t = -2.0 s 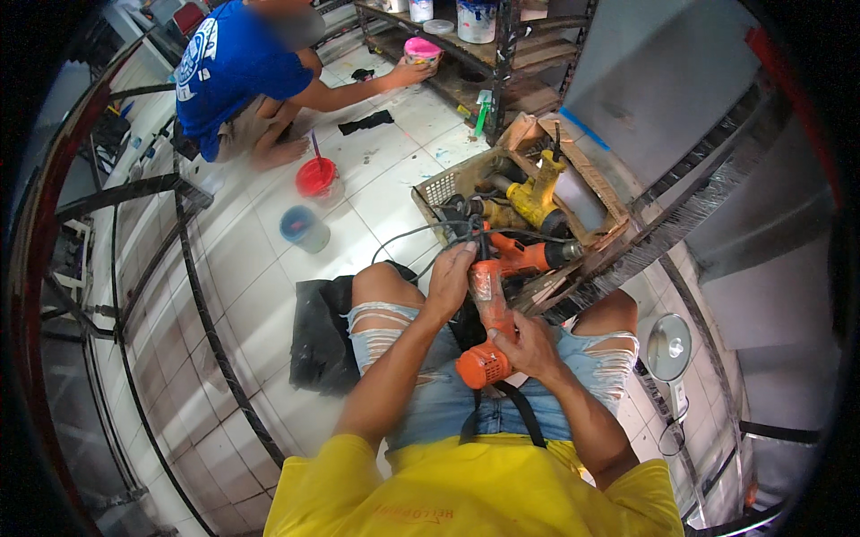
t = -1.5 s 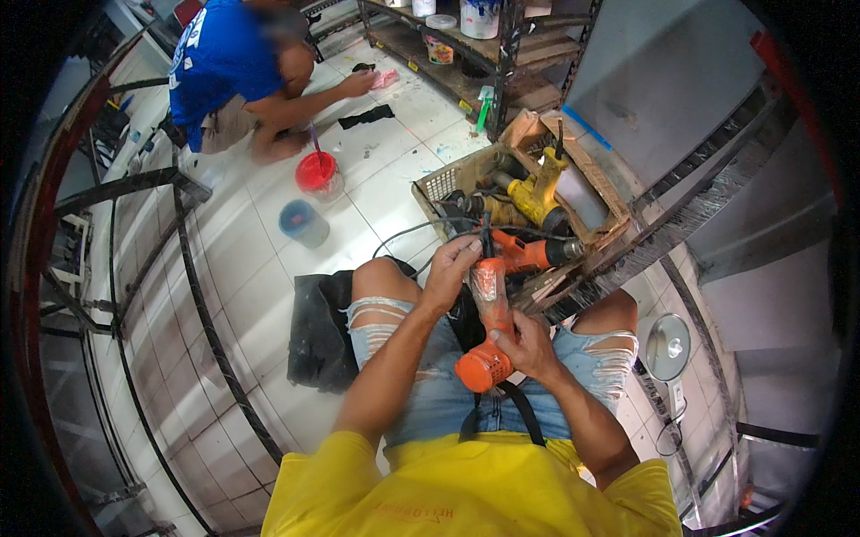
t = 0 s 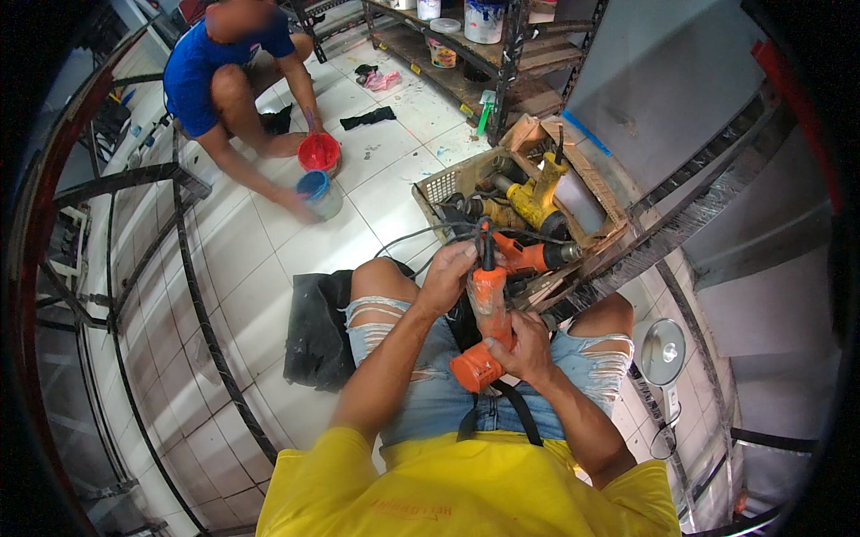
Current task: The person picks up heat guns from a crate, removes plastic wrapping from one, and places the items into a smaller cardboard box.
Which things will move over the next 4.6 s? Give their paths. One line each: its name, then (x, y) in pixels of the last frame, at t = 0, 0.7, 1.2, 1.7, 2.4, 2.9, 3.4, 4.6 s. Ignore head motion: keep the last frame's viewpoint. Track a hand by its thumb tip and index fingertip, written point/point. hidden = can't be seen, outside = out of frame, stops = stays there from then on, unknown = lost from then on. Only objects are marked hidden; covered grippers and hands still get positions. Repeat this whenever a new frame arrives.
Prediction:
left hand: (473, 247)/(495, 254) (479, 254)/(488, 253) (477, 243)/(477, 252) (467, 233)/(476, 239) (485, 254)/(486, 234) (492, 254)/(490, 212) (479, 251)/(482, 223) (486, 273)/(485, 220)

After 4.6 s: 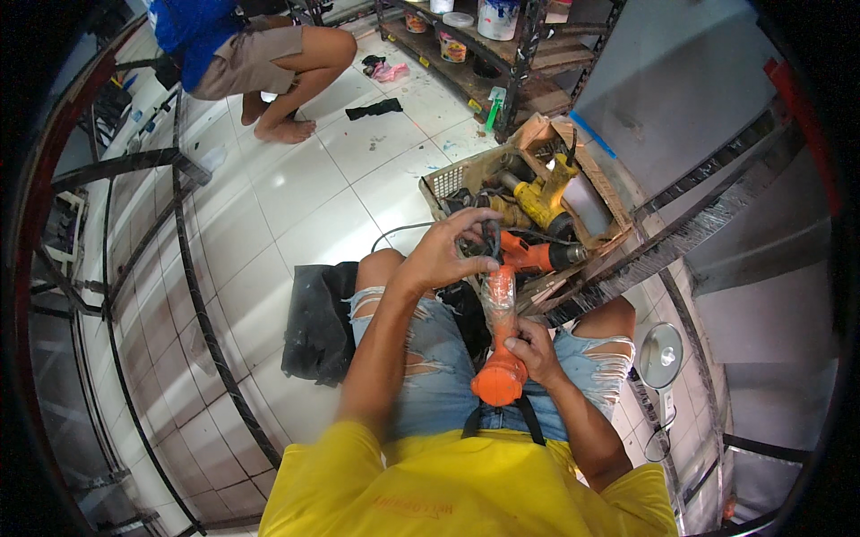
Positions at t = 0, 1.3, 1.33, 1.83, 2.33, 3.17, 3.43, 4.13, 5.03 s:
left hand: (496, 270)/(497, 217) (473, 216)/(480, 214) (474, 217)/(481, 214) (508, 251)/(500, 210) (493, 236)/(482, 224) (490, 232)/(473, 229) (490, 236)/(473, 231) (519, 281)/(500, 240) (514, 255)/(502, 237)
right hand: (508, 342)/(502, 336) (498, 341)/(493, 331) (498, 341)/(493, 331) (499, 335)/(496, 329) (491, 347)/(497, 336) (490, 350)/(496, 338) (489, 353)/(496, 336) (488, 359)/(500, 334) (493, 354)/(501, 332)

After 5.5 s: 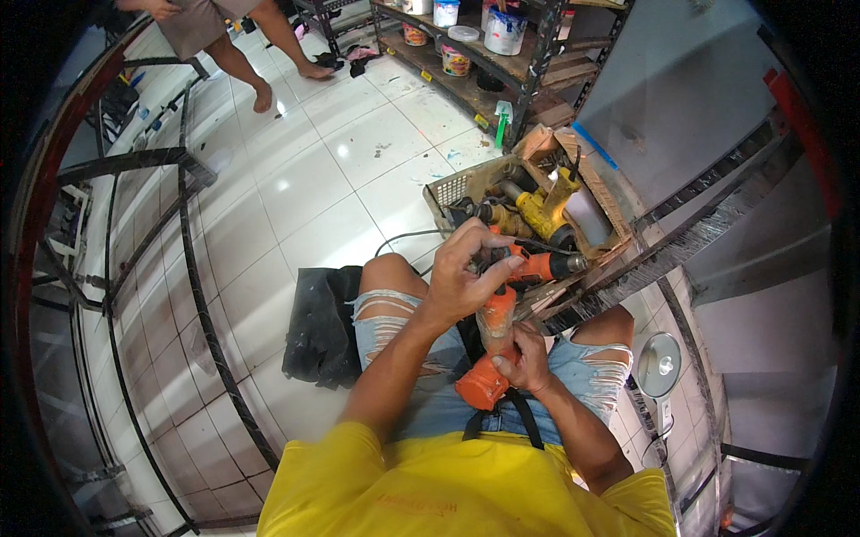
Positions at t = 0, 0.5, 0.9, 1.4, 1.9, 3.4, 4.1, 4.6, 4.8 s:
left hand: (515, 261)/(504, 243) (495, 249)/(513, 239) (489, 236)/(504, 216) (488, 233)/(506, 222) (479, 226)/(497, 226) (487, 229)/(500, 220) (481, 227)/(494, 229) (478, 225)/(489, 225) (469, 221)/(481, 223)

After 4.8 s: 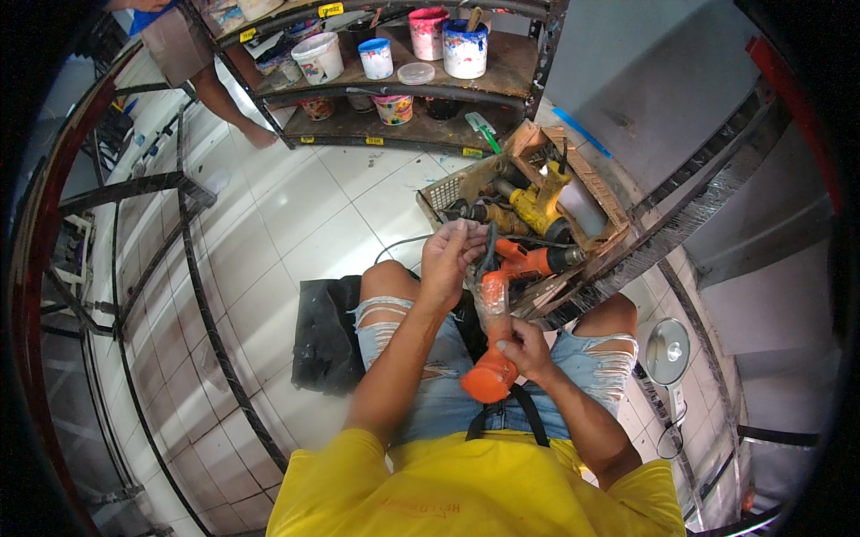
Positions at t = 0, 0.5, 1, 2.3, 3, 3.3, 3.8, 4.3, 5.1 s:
orange heat gun with plastic-wrapped handle: (496, 338) (531, 320) hidden hidden (528, 309) (495, 284) (477, 273) (481, 268) hidden
yellow heat gun: (539, 207) (539, 207) (539, 207) (539, 207) (539, 207) (539, 207) (538, 206) (536, 206) (558, 248)
left hand: (460, 223)/(471, 224) (471, 231)/(480, 236) (480, 230)/(485, 251) (501, 249)/(506, 256) (515, 267)/(528, 268) (481, 233)/(505, 247) (451, 226)/(477, 240) (448, 231)/(476, 241) (551, 304)/(536, 250)
right hand: (497, 345)/(499, 336) (540, 317)/(513, 313) unknown

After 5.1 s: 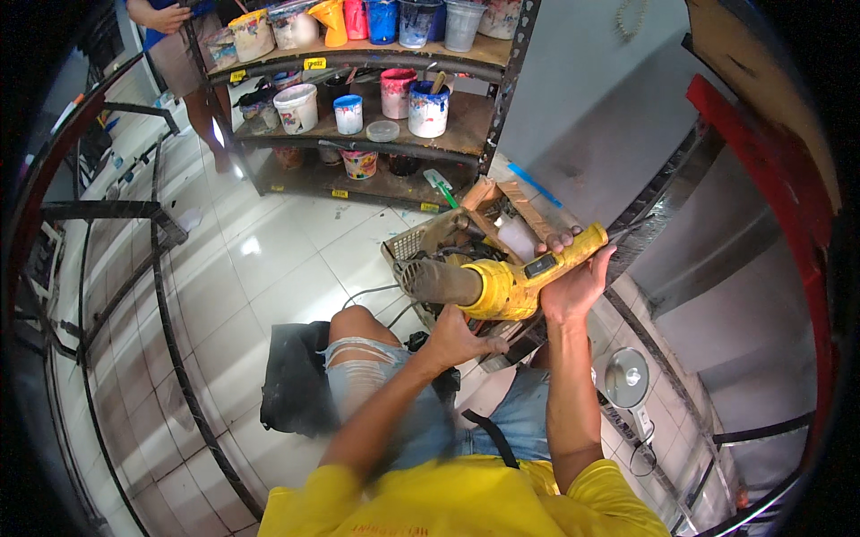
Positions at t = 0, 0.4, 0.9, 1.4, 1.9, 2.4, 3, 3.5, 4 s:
orange heat gun with plastic-wrapped handle: hidden hidden hidden (483, 292) (475, 280) (479, 275) (477, 271) stops
yellow heat gun: (508, 286) (459, 290) (464, 296) (567, 247) (621, 254) (644, 270) (635, 257) (636, 258) (644, 271)
left hand: (506, 338)/(490, 292) (455, 304)/(448, 281) (439, 281)/(454, 281) (481, 290)/(478, 295) (484, 284)/(475, 286) (485, 280)/(475, 282) (482, 277)/(471, 278) stops
right hand: (618, 248)/(579, 234) (536, 287)/(522, 289) (497, 313)/(492, 281) (540, 279)/(537, 264) (602, 281)/(601, 250) (624, 285)/(622, 273) (622, 286)/(620, 271) (620, 286)/(618, 267) (632, 292)/(624, 284)

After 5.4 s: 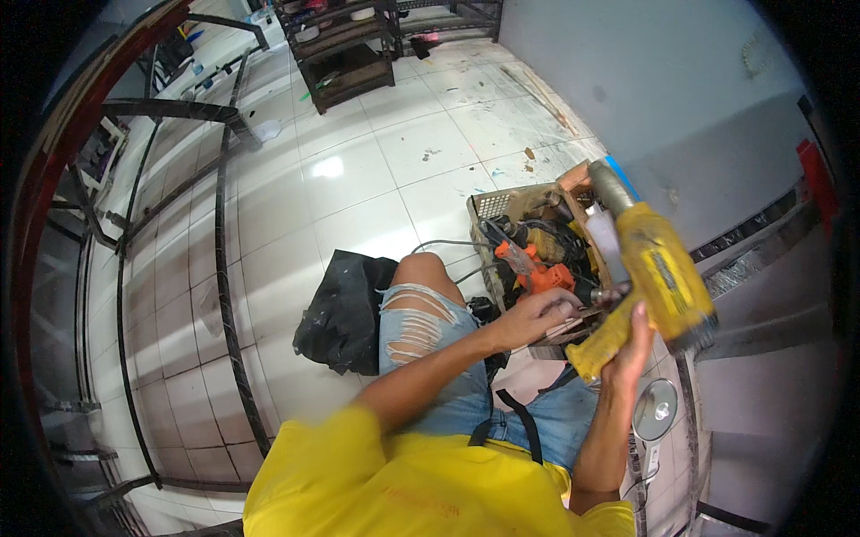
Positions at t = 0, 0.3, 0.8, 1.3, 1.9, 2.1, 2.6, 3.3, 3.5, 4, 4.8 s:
yellow heat gun: (653, 279) (595, 279) (604, 282) (625, 282) (508, 249) (436, 248) (342, 274) (354, 290) (349, 269) stops
black bag with green lettering: (343, 315) (343, 315) (367, 331) (287, 309) (264, 301) stops
small brown cardboard box: (595, 222) (595, 222) (595, 222) (595, 222) (595, 222) (595, 222) (595, 222) (595, 222) (595, 222) (608, 222) (625, 213)
left hand: (569, 308)/(574, 307) (548, 310)/(547, 303) (376, 332)/(348, 317) (259, 302)/(250, 311) (413, 300)/(431, 299) (415, 321)/(416, 305) (343, 300)/(338, 303) (337, 282)/(324, 282) (424, 206)/(429, 206) (588, 211)/(586, 225) (604, 199)/(605, 203)
right hand: (636, 301)/(632, 285) (595, 301)/(585, 288) (615, 299)/(605, 286) (636, 298)/(628, 283) (507, 279)/(481, 280) (412, 290)/(397, 290) (541, 312)/(544, 294) (689, 253)/(702, 260) (686, 248)/(699, 259) (686, 246)/(698, 257) (692, 244)/(703, 255)

